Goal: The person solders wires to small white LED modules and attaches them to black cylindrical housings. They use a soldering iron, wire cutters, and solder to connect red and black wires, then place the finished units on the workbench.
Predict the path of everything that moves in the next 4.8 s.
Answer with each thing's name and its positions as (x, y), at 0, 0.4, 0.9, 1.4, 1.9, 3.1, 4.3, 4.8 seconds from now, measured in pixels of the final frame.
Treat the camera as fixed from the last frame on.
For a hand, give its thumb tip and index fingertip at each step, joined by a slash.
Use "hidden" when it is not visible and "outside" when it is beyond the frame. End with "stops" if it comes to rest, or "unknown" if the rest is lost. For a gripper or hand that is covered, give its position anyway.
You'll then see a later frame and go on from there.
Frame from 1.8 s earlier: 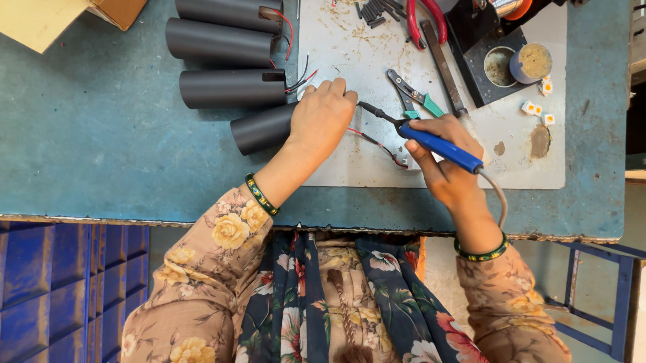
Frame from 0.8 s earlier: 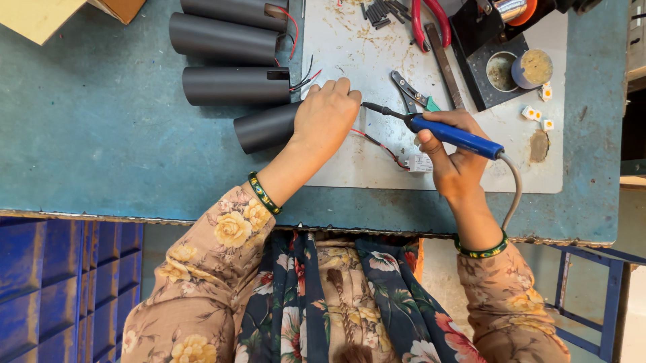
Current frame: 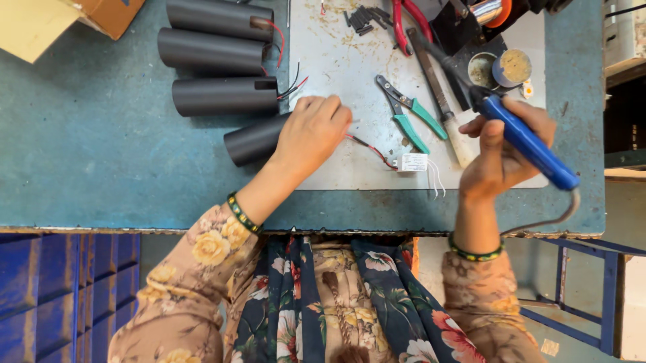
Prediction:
blue soldering iron: (505, 121) (491, 106) (553, 150) (574, 152) (634, 44) (587, 11) stops
round flux tin: (512, 69) (512, 69) (512, 69) (512, 69) (512, 69) (468, 103) (372, 129) (437, 111)
left hand: (348, 127)/(344, 122) (348, 145)/(347, 142) (347, 147)/(347, 142) (352, 147)/(352, 140) (350, 147)/(351, 140) (352, 144)/(352, 135) (352, 135)/(348, 129) (352, 135)/(348, 130)
right hand: (469, 113)/(485, 98) (478, 110)/(493, 99) (557, 158)/(550, 147) (575, 158)/(569, 156) (622, 46)/(623, 48) (448, 125)/(497, 83) (376, 152)/(379, 98) (427, 132)/(463, 84)

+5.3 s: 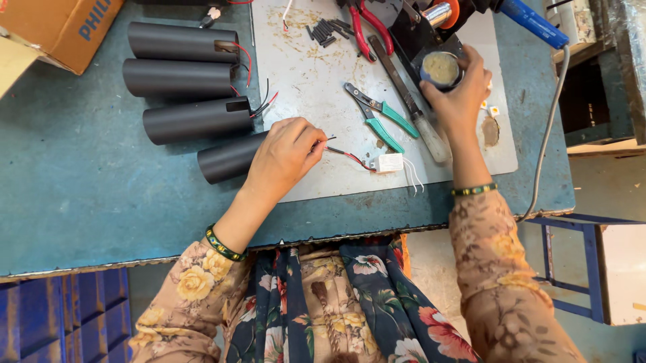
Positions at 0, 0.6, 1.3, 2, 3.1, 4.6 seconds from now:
round flux tin: (440, 71) (432, 59) stops
left hand: (323, 146)/(319, 139) (322, 145)/(317, 139) (326, 171)/(325, 165) (354, 157)/(358, 150) (351, 173)/(346, 170) (332, 183)/(340, 177)
right hand: (425, 87)/(467, 48) (438, 102)/(464, 78) (373, 177)/(372, 161) (376, 172)/(376, 153) (364, 173)/(364, 164) (359, 165)/(359, 164)

